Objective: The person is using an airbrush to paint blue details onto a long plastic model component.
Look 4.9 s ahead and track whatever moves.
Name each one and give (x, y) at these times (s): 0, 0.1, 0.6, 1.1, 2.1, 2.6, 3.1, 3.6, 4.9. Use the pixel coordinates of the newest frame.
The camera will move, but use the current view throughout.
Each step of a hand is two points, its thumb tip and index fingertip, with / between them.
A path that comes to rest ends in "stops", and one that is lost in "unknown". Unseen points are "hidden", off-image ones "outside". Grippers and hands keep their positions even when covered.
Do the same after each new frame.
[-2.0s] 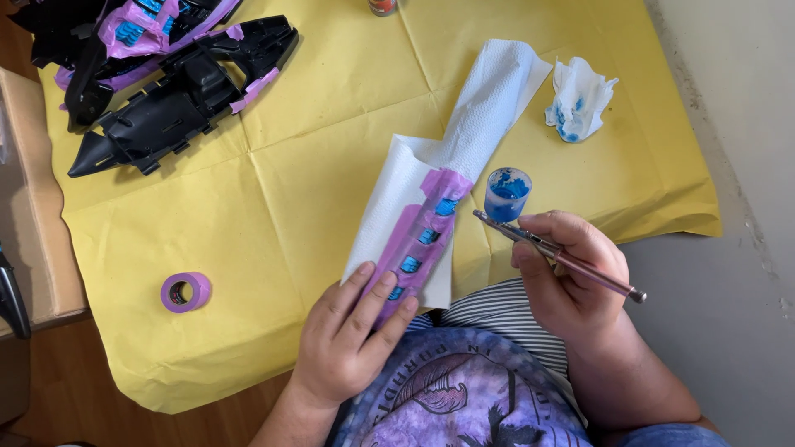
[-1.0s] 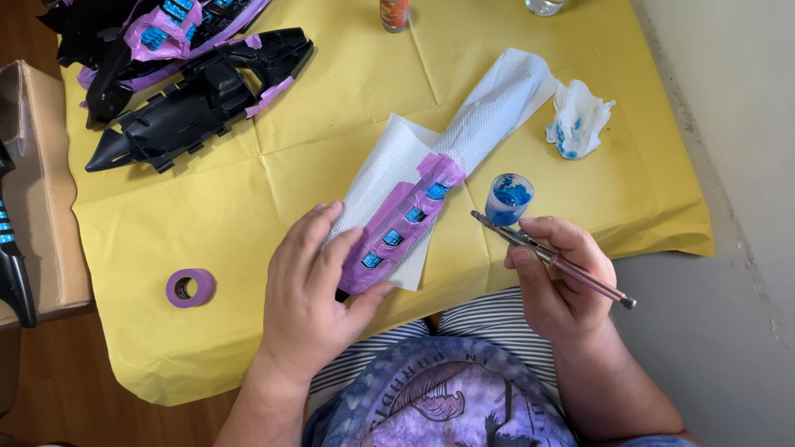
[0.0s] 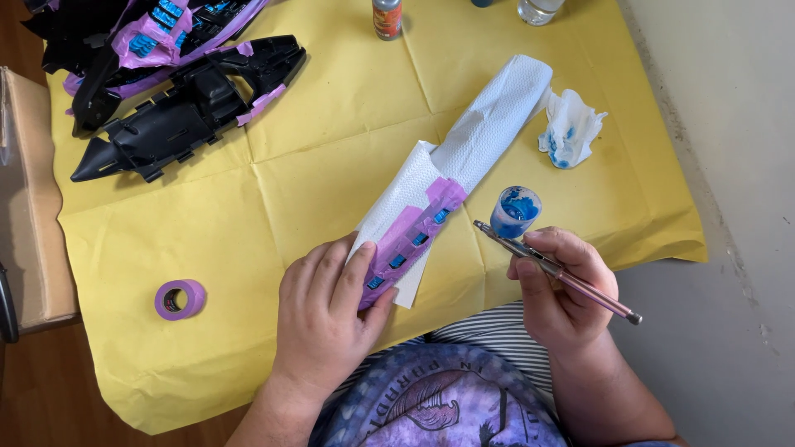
long model part masked with purple tape and paper towel: (436, 196) (437, 197) (421, 194) (418, 194) (416, 193) (417, 193) (417, 191) (411, 197) (410, 197)
pink and silver airbrush with blue paint cup: (547, 266) (546, 266) (522, 255) (498, 239) (495, 242) (500, 239) (506, 239) (489, 274) (480, 273)
left hand: (392, 284)/(369, 245) (393, 284)/(369, 246) (383, 277)/(354, 231) (383, 279)/(352, 233) (384, 279)/(352, 234) (384, 279)/(351, 233) (384, 279)/(351, 233) (378, 292)/(343, 243) (371, 292)/(341, 246)
right hand: (525, 263)/(535, 241) (524, 263)/(534, 242) (498, 249)/(503, 231) (477, 237)/(485, 221) (474, 238)/(487, 227) (478, 236)/(493, 226) (485, 238)/(499, 224) (465, 268)/(469, 250) (461, 269)/(472, 257)

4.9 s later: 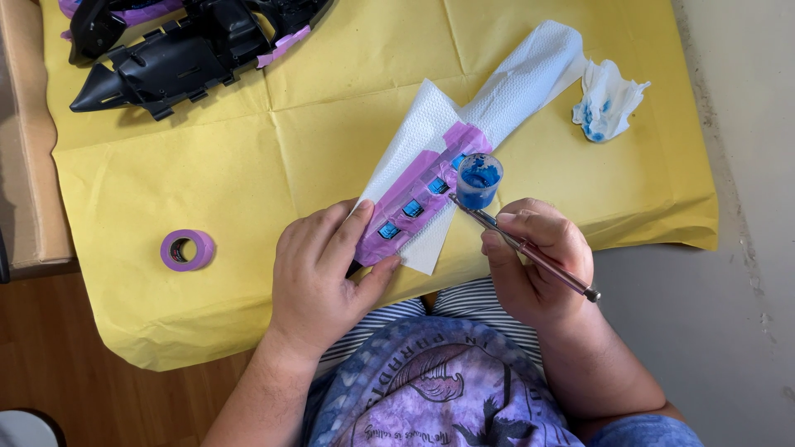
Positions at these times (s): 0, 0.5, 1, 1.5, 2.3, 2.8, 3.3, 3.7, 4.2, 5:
long model part masked with purple tape and paper towel: (447, 156) (447, 156) (446, 156) (447, 155) (448, 154) (447, 154) (449, 154) (452, 154) (466, 157) (471, 159)
pink and silver airbrush with blue paint cup: (514, 241) (510, 239) (506, 241) (504, 239) (515, 238) (508, 239) (532, 238) (527, 238) (546, 256) (544, 263)
left hand: (396, 255)/(370, 204) (395, 254)/(369, 202) (397, 254)/(369, 203) (397, 254)/(369, 203) (398, 253)/(369, 204) (397, 253)/(369, 205) (402, 275)/(344, 200) (368, 251)/(362, 215) (360, 237)/(390, 231) (367, 244)/(397, 239)
right hand: (493, 236)/(508, 223) (489, 235)/(503, 222) (486, 236)/(500, 226) (482, 234)/(497, 224) (492, 234)/(508, 225) (488, 235)/(505, 226) (506, 234)/(522, 210) (504, 223)/(509, 211) (519, 240)/(527, 227) (511, 247)/(530, 239)

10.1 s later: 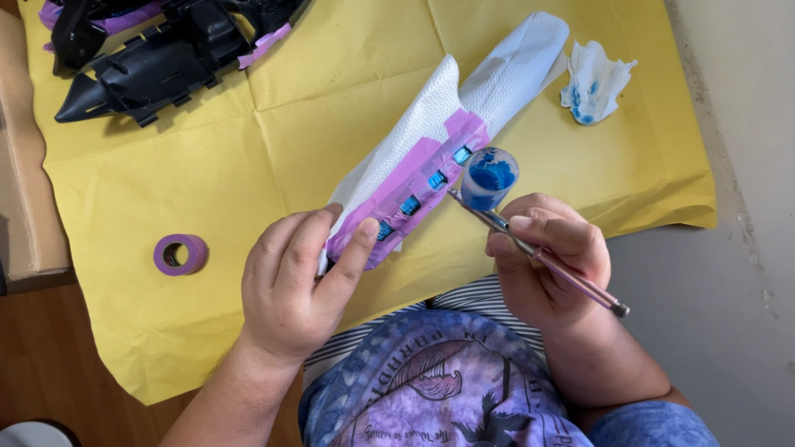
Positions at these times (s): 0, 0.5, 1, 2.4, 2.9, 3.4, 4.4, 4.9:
long model part masked with purple tape and paper towel: (446, 140) (450, 147) (448, 146) (443, 144) (442, 144) (443, 143) (465, 167) (465, 166)
pink and silver airbrush with blue paint cup: (525, 245) (553, 240) (553, 249) (538, 240) (535, 243) (540, 240) (564, 273) (564, 276)
left hand: (339, 235)/(374, 223) (332, 254)/(360, 224) (325, 258)/(354, 220) (318, 255)/(351, 215) (320, 254)/(351, 216) (321, 255)/(350, 215) (381, 258)/(392, 249) (381, 256)/(393, 250)
right hand: (496, 231)/(513, 225) (525, 235)/(535, 206) (513, 235)/(524, 214) (507, 225)/(532, 222) (503, 231)/(529, 225) (508, 229)/(535, 223) (527, 258)/(540, 243) (529, 260)/(553, 254)

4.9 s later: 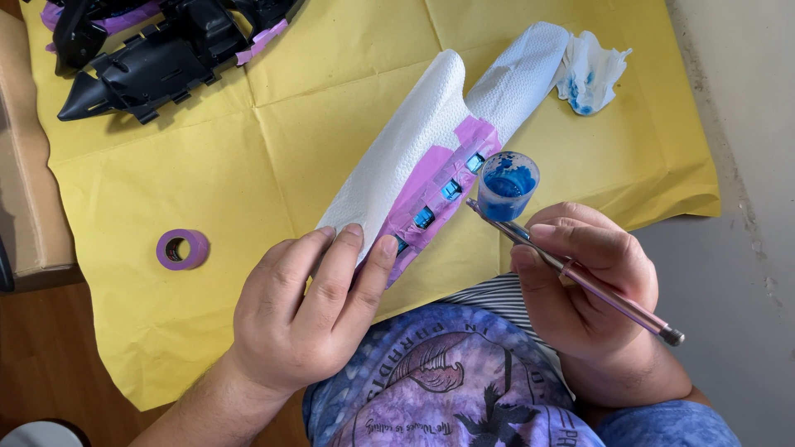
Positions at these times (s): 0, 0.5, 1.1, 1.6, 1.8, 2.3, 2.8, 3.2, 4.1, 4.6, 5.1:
long model part masked with purple tape and paper towel: (456, 153) (456, 152) (456, 145) (506, 138) (511, 141) (513, 142) (515, 142) (516, 141) (512, 140) (475, 134) (423, 128)
pink and silver airbrush with blue paint cup: (556, 261) (562, 258) (573, 252) (648, 266) (647, 267) (645, 262) (643, 262) (644, 260) (638, 252) (646, 259) (499, 207)
left hand: (374, 244)/(385, 238) (374, 243)/(385, 237) (378, 237)/(390, 226) (474, 211)/(466, 206) (474, 215)/(471, 209) (487, 222)/(473, 214) (486, 222)/(475, 217) (483, 222)/(473, 217) (479, 226)/(474, 207) (388, 223)/(398, 208) (317, 202)/(330, 187)
right hand: (522, 246)/(545, 239) (526, 245)/(550, 238) (540, 242)/(574, 221) (605, 234)/(640, 217) (607, 237)/(647, 239) (602, 231)/(653, 239) (604, 230)/(652, 241) (603, 227)/(652, 239) (598, 219)/(648, 231) (603, 248)/(644, 221) (474, 197)/(477, 179)

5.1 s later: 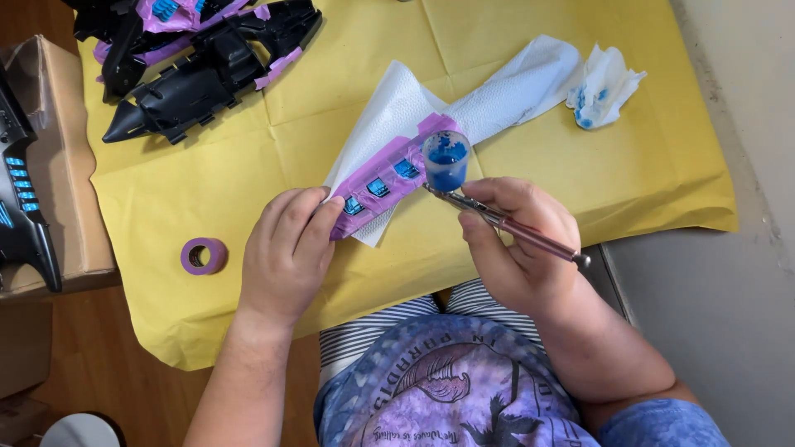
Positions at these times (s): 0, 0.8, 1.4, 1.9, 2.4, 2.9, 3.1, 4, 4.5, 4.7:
pink and silver airbrush with blue paint cup: (494, 217) (495, 202) (491, 197) (484, 208) (482, 210) stops
left hand: (324, 212)/(336, 198) (355, 227)/(329, 194) (355, 228)/(323, 176) (360, 226)/(333, 183) stops
right hand: (470, 207)/(473, 190) (471, 192)/(471, 180) (463, 189)/(456, 179) (457, 200)/(457, 194) (458, 200)/(461, 196) (451, 199)/(456, 195) stops

